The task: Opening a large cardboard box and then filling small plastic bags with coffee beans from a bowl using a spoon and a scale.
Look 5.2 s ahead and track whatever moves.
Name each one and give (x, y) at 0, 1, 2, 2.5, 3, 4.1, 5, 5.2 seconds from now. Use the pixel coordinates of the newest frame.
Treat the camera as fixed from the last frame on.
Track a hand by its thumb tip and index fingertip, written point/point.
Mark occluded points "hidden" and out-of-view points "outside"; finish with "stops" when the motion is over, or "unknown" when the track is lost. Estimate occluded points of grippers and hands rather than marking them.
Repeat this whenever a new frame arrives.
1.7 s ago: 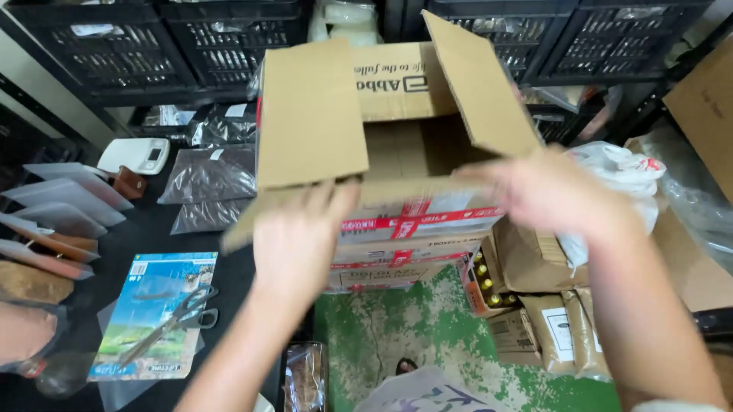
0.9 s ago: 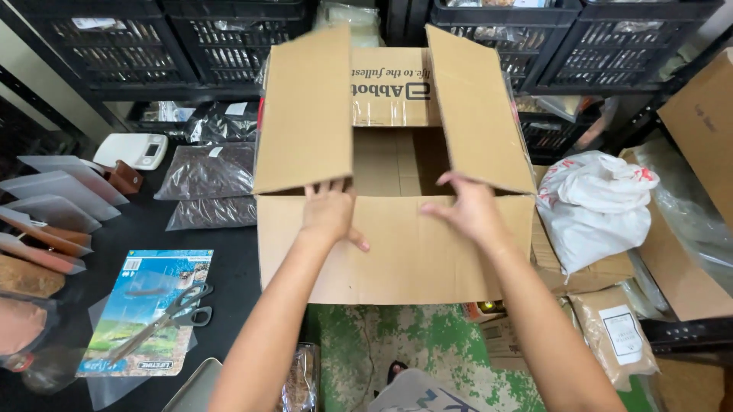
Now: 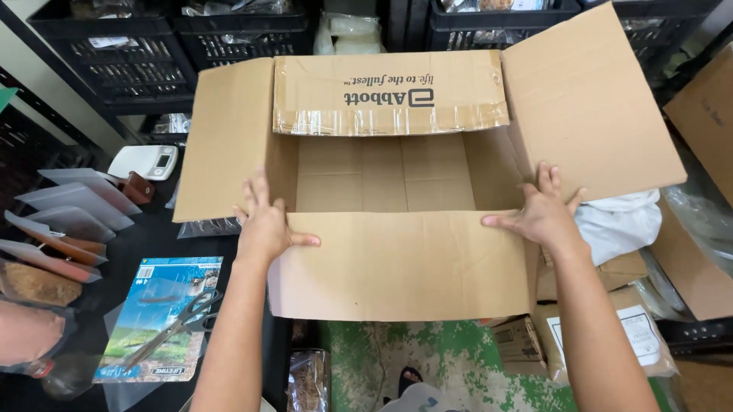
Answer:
large brown cardboard box: (395, 177) (398, 159) (394, 163) (404, 179) (407, 200) (392, 182) (398, 128) (397, 136)
left hand: (319, 246)/(285, 210) (319, 231)/(297, 218) (383, 234)/(394, 223) (372, 286)/(393, 266) (381, 311)/(394, 293) (388, 265)/(391, 262) (397, 196)/(396, 162) (394, 216)/(398, 187)
right hand: (484, 221)/(519, 189) (495, 223)/(509, 207) (498, 225)/(512, 206) (413, 141)/(428, 116) (418, 90)/(422, 8) (395, 96)/(387, 87) (548, 119)/(547, 112) (520, 130)/(530, 126)

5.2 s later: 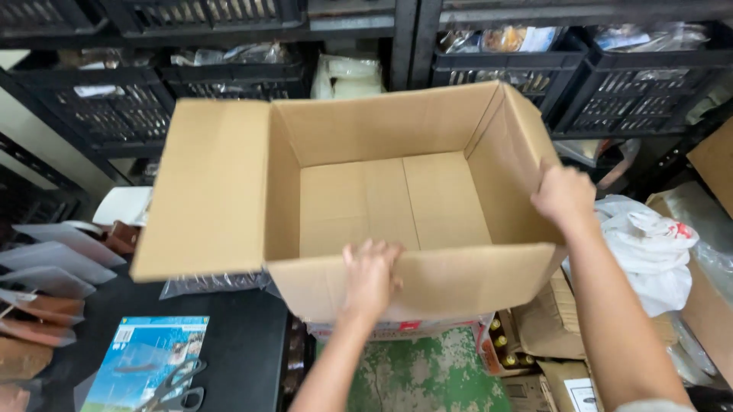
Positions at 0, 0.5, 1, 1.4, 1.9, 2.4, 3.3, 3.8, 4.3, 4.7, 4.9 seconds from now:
large brown cardboard box: (401, 192) (405, 210) (404, 216) (419, 262) (409, 215) (410, 218) (429, 234) (442, 238) (462, 215) (437, 237) (440, 238)
left hand: (398, 285)/(402, 252) (402, 308)/(405, 268) (389, 318)/(392, 285) (411, 380)/(421, 340) (392, 304)/(394, 268) (403, 312)/(405, 280) (428, 326)/(423, 283) (424, 251)/(417, 172) (443, 197)/(400, 121) (426, 274)/(412, 202) (424, 278)/(415, 217)
right hand: (535, 188)/(546, 182) (560, 209)/(556, 183) (549, 227)/(557, 185) (577, 275)/(585, 232) (451, 306)/(448, 268) (452, 317)/(450, 279) (500, 337)/(502, 271) (518, 266)/(511, 165) (544, 224)/(559, 146) (491, 283)/(500, 197) (488, 289)/(498, 215)

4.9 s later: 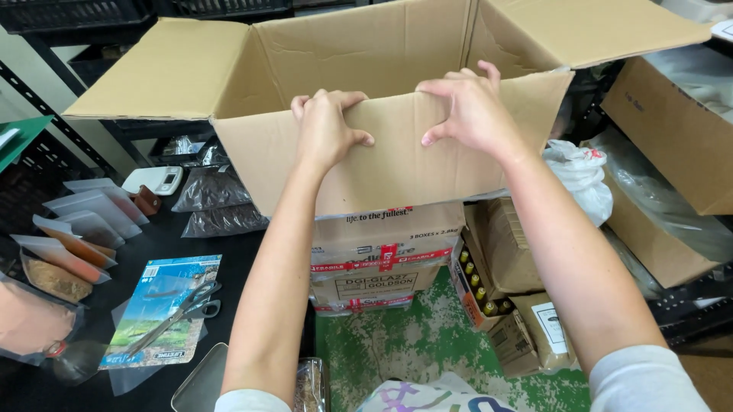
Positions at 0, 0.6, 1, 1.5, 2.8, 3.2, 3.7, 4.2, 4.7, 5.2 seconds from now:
large brown cardboard box: (384, 114) (389, 95) (396, 108) (394, 147) (380, 114) (373, 130) (363, 112) (372, 102) (303, 248) (303, 248)
left hand: (376, 145)/(366, 103) (372, 146)/(368, 101) (375, 153)/(370, 108) (372, 181)/(369, 140) (361, 115)/(358, 79) (344, 117)/(343, 110) (342, 101)/(340, 97) (335, 98)/(333, 82) (321, 193)/(329, 171) outside
right hand: (419, 148)/(419, 95) (424, 146)/(419, 89) (426, 154)/(422, 96) (422, 185)/(418, 132) (385, 103)/(385, 60) (388, 114)/(389, 104) (383, 100)/(385, 92) (392, 84)/(389, 62) (321, 191)/(317, 197) outside

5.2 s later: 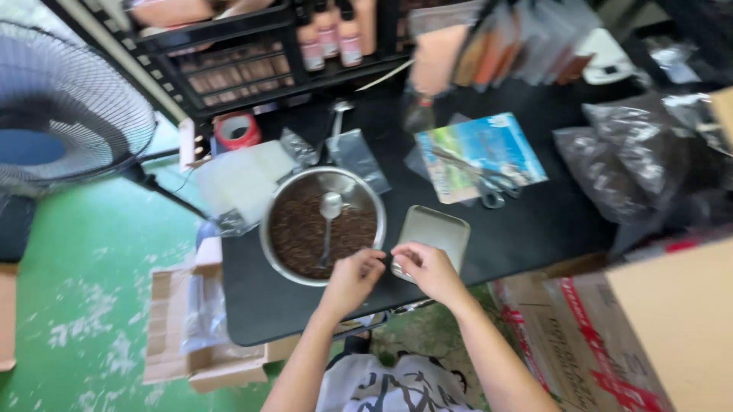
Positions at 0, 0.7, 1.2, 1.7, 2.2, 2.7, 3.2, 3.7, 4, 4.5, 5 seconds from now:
small clear plastic pouch: (250, 189) (250, 189) (274, 185) (281, 186) (341, 222) (358, 224) (334, 233) (340, 226) (333, 216) (348, 194) (342, 181)
left hand: (378, 269)/(385, 256) (276, 216)/(281, 217) (277, 212)/(288, 199) (301, 221)/(304, 218) (328, 234)/(331, 232) (353, 227)/(347, 225) (335, 215)/(336, 201) (330, 199)/(326, 195) (321, 196)/(320, 194) (328, 186)/(321, 182) (309, 185)/(308, 185)
right hand: (398, 259)/(392, 254) (328, 244)/(322, 225) (307, 239)/(307, 217) (296, 212)/(287, 224) (345, 244)/(347, 244) (348, 236)/(350, 240) (349, 250)/(363, 226) (341, 246)/(360, 227) (337, 234)/(354, 217) (358, 206)/(366, 186) (357, 195)/(360, 176)

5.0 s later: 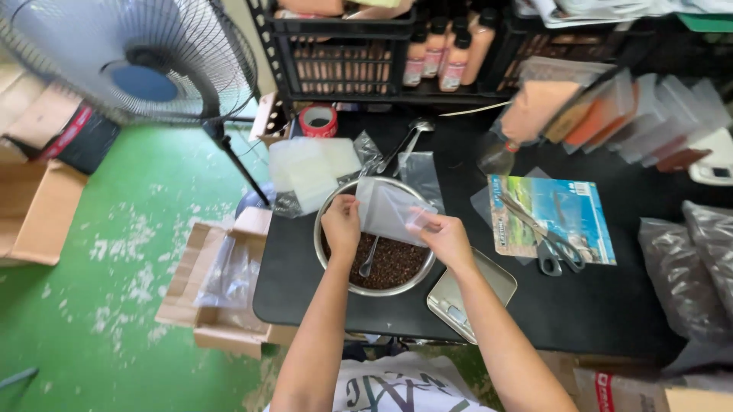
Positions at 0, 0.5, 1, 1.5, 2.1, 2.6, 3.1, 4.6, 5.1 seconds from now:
small clear plastic pouch: (393, 211) (389, 211) (385, 219) (386, 219) (364, 228) (322, 224) (319, 230) (373, 214) (332, 213)
metal spoon: (373, 246) (373, 246) (373, 246) (373, 246) (373, 246) (374, 234) (402, 216) (394, 196) (414, 223)
left hand: (355, 202)/(354, 201) (354, 206)/(350, 203) (351, 210)/(347, 203) (352, 207)/(350, 209) (381, 267)/(397, 209) (324, 201)/(315, 183) (322, 206)/(316, 195) (389, 239)/(371, 204) (348, 210)/(329, 173)
right hand: (403, 227)/(410, 208) (396, 224)/(402, 206) (390, 233)/(402, 215) (395, 236)/(405, 217) (379, 235)/(381, 228) (369, 275)/(362, 277) (425, 214)/(429, 221) (434, 175)/(429, 172) (425, 218)/(423, 219)

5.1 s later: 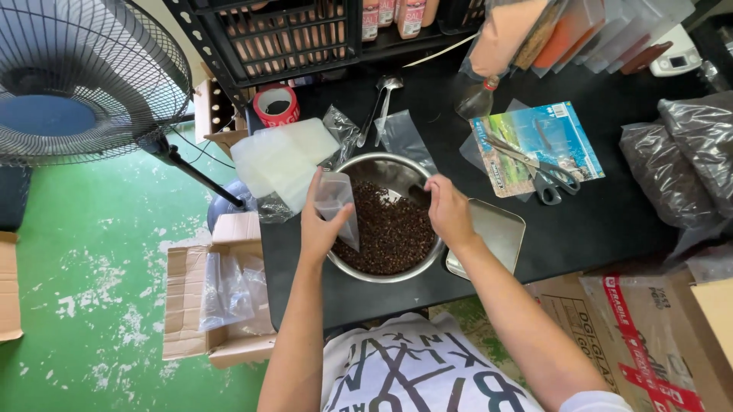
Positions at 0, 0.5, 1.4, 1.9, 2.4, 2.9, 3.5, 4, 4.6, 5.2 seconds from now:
small clear plastic pouch: (337, 206) (325, 206) (364, 207) (369, 206) (389, 210) (389, 211) (395, 208) (389, 211) (406, 220) (406, 209)
metal spoon: (425, 192) (417, 207) (422, 169) (443, 161) (459, 159) (468, 159) (431, 209) (426, 205) (459, 245) (476, 196)
left hand: (354, 199)/(318, 163) (338, 201)/(308, 169) (393, 225)/(352, 170) (397, 225)/(363, 177) (407, 236)/(410, 194) (406, 235)/(404, 187) (413, 233)/(386, 167) (356, 177)/(356, 173) (433, 160)/(423, 153) (428, 231)/(423, 151)
right hand: (431, 183)/(429, 185) (459, 186)/(453, 182) (486, 124)/(480, 117) (517, 121)/(513, 113) (533, 128)/(530, 117) (541, 131)/(537, 123) (430, 178)/(423, 177) (442, 190)/(436, 186) (433, 245)/(422, 249) (458, 197)/(445, 208)

